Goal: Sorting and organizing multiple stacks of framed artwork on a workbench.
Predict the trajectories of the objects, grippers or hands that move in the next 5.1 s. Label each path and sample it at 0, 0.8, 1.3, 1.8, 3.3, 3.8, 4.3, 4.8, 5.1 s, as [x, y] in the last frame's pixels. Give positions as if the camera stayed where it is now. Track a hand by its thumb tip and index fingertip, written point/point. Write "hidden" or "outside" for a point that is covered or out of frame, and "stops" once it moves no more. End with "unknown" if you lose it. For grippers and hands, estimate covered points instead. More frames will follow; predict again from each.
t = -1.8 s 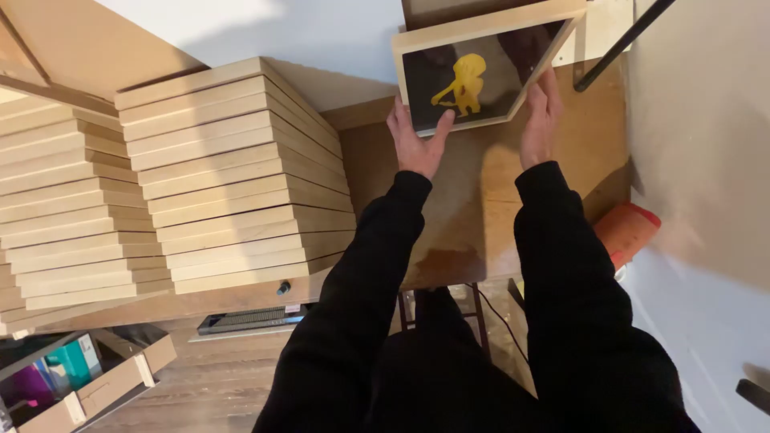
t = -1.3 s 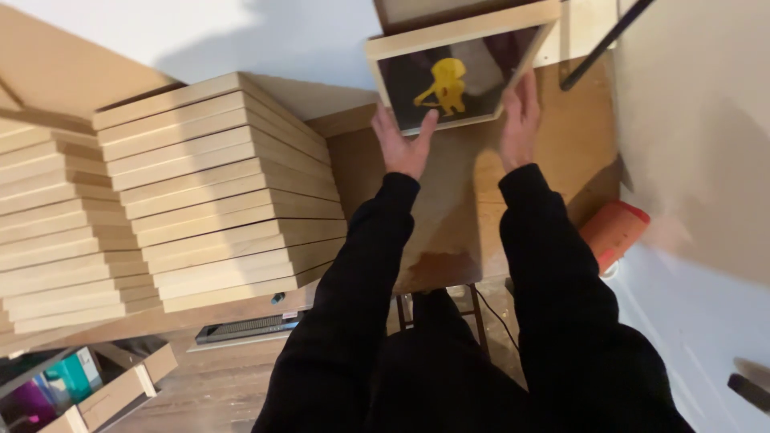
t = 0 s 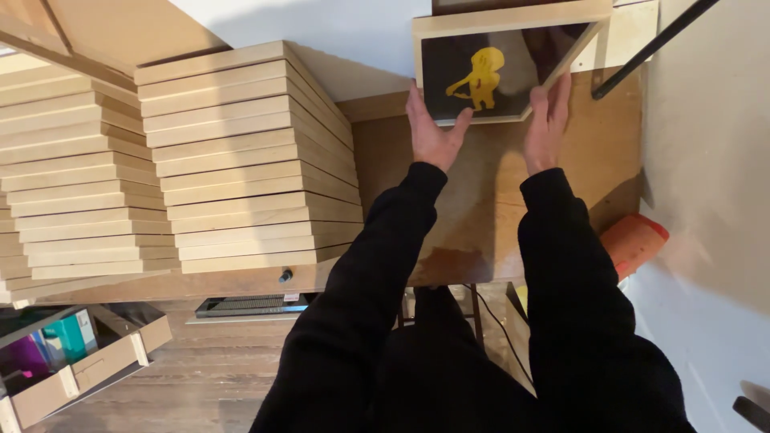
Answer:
framed yellow figure on black: [499, 70] [491, 68] [508, 59] [502, 70] [498, 102] stops
wooden frame with white label on brown back: [259, 261] [259, 261] [259, 261] [259, 261] [295, 277] [292, 365] [474, 378] [547, 150] [536, 104]
left hand: [468, 111]/[410, 78] [471, 111]/[413, 86] [465, 110]/[407, 80] [463, 116]/[407, 87] [235, 290]/[245, 259] [237, 379]/[259, 331] [400, 379]/[383, 312] [499, 188]/[447, 140] [502, 145]/[442, 108]
right hand: [540, 90]/[565, 68] [533, 90]/[569, 61] [528, 91]/[562, 64] [525, 98]/[564, 67] [372, 294]/[372, 264] [383, 361]/[381, 336] [518, 416]/[546, 387] [579, 173]/[617, 155] [563, 120]/[607, 88]

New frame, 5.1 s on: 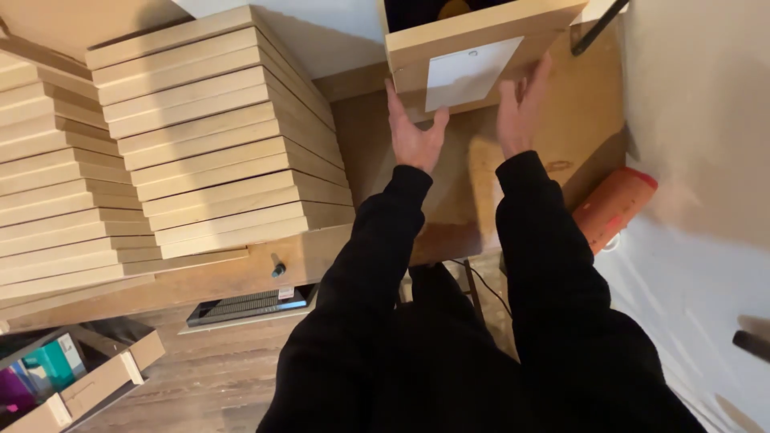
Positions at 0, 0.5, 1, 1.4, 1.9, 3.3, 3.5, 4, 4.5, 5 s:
wooden frame with white label on brown back: [472, 63] [471, 54] [473, 49] [474, 51] [473, 49] [470, 52] [478, 50] [450, 71] stops
framed Homer Simpson picture on red: [247, 236] [247, 236] [247, 236] [247, 236] [247, 236] [247, 236] [247, 236] [247, 236] [258, 244] [263, 268]
left hand: [446, 107]/[386, 76] [444, 92]/[385, 65] [444, 91]/[387, 63] [447, 91]/[388, 61] [448, 94]/[387, 61] [444, 89]/[385, 62] [446, 89]/[390, 62] [374, 273]/[356, 248] [254, 266]/[202, 248] [247, 290]/[202, 267]
right hand: [507, 81]/[543, 46] [500, 71]/[542, 35] [503, 66]/[546, 35] [498, 66]/[541, 35] [500, 64]/[545, 32] [492, 68]/[536, 36] [502, 67]/[548, 37] [426, 195]/[424, 177] [319, 270]/[323, 229] [319, 274]/[317, 251]

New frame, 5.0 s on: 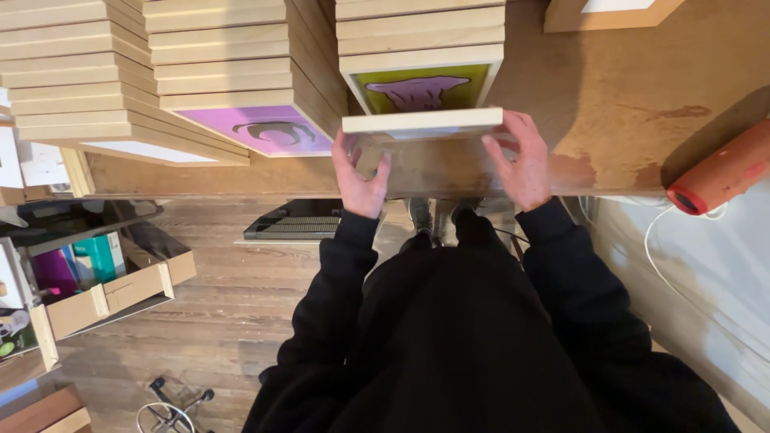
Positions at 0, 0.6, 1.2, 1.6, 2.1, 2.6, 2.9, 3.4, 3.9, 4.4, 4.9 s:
framed Homer Simpson picture on red: [422, 126] [430, 148] [555, 164] [741, 133] [733, 31] [692, 35] [687, 89] [619, 144] [615, 181] [626, 80] outside
left hand: [387, 158]/[343, 127] [438, 172]/[454, 135] [507, 167]/[521, 121] [637, 193]/[687, 110] [716, 72]/outside [684, 49]/outside [682, 88]/[659, 21] [677, 112]/[631, 87] [659, 165]/[666, 159] [667, 25]/outside outside
right hand: [486, 138]/[492, 111] [493, 157]/[492, 132] [530, 209]/[484, 196] [746, 147]/[704, 114] outside [768, 48]/outside outside outside [758, 134]/[723, 117] outside/[767, 35] outside

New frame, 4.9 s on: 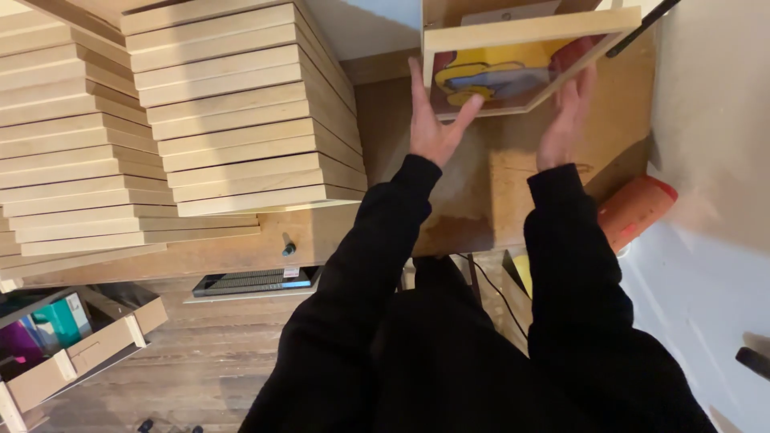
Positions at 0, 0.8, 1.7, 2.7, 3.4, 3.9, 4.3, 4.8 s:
framed Homer Simpson picture on red: [511, 66] [496, 58] [503, 89] stops
pair of frames with pink figure on green: [262, 196] [262, 196] [262, 196] [303, 259] [303, 258] [291, 214] [288, 212] [291, 228]
left hand: [480, 101]/[407, 56] [475, 85]/[413, 50] [387, 244]/[364, 218] [257, 260]/[261, 236] [249, 257]/[258, 234] [268, 229]/[246, 209] [260, 227]/[245, 207] [255, 240]/[250, 227]
right hand: [571, 83]/[587, 56] [554, 65]/[576, 45] [425, 197]/[424, 176] [368, 269]/[358, 237] [370, 261]/[354, 236] [338, 240]/[350, 205] [333, 238]/[345, 198] [348, 243]/[355, 226]

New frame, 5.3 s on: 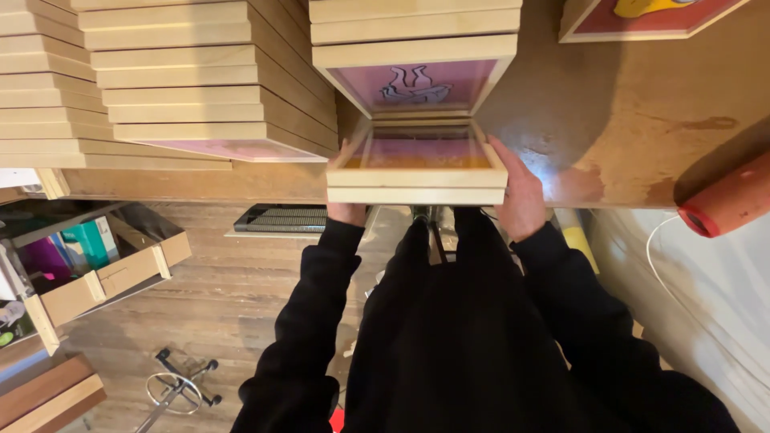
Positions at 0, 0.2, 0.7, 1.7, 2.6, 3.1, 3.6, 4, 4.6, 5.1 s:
pair of frames with pink figure on green: [416, 166] [416, 173] [421, 174] [660, 192] [743, 0] outside outside outside [655, 26] [655, 26]
pair of frames with pale figure on pink: [415, 75] [415, 75] [415, 75] [415, 75] [415, 75] [415, 75] [415, 75] [415, 75] [415, 75] [410, 139]
left hand: [340, 167]/[350, 147] [344, 162]/[351, 148] [351, 161]/[360, 143] [537, 167]/[554, 130] [599, 39]/outside [590, 32]/outside [588, 23]/outside [581, 34]/outside [330, 83]/[293, 57] [331, 156]/[315, 122]
right hand: [489, 184]/[493, 138] [479, 190]/[493, 145] [494, 182]/[496, 144] [711, 206]/[711, 183] outside outside [764, 19]/outside [741, 27]/outside [504, 99]/[509, 53] [490, 155]/[504, 121]

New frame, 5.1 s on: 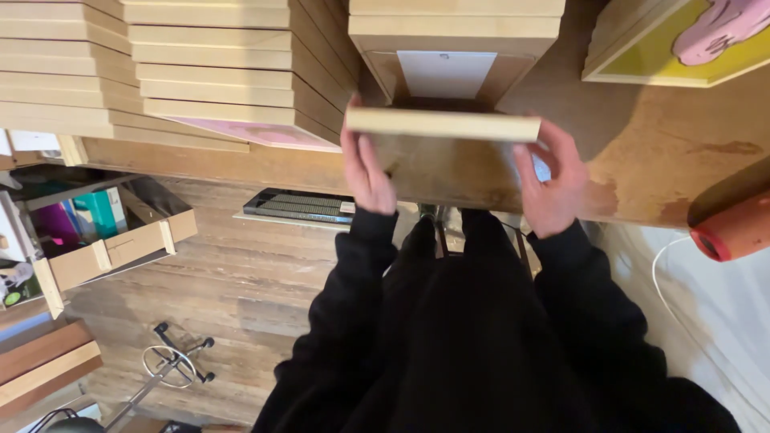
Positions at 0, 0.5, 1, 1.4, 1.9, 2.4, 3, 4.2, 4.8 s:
pair of frames with pale figure on pink: [443, 125] [441, 150] [445, 88] [449, 77] [441, 123] [434, 149] [655, 163] [755, 49] [735, 50]
left hand: [362, 136]/[349, 101] [349, 195]/[351, 152] [358, 82]/[347, 51] [363, 88]/[354, 64] [356, 142]/[355, 101] [361, 132]/[370, 111] [527, 144]/[541, 102] [624, 70]/[635, 26] [619, 71]/[618, 29]
right hand: [521, 148]/[539, 115] [517, 188]/[528, 171] [522, 106]/[540, 76] [525, 112]/[549, 73] [517, 153]/[541, 124] [496, 167]/[511, 119] [706, 180]/[713, 157] outside [765, 83]/outside

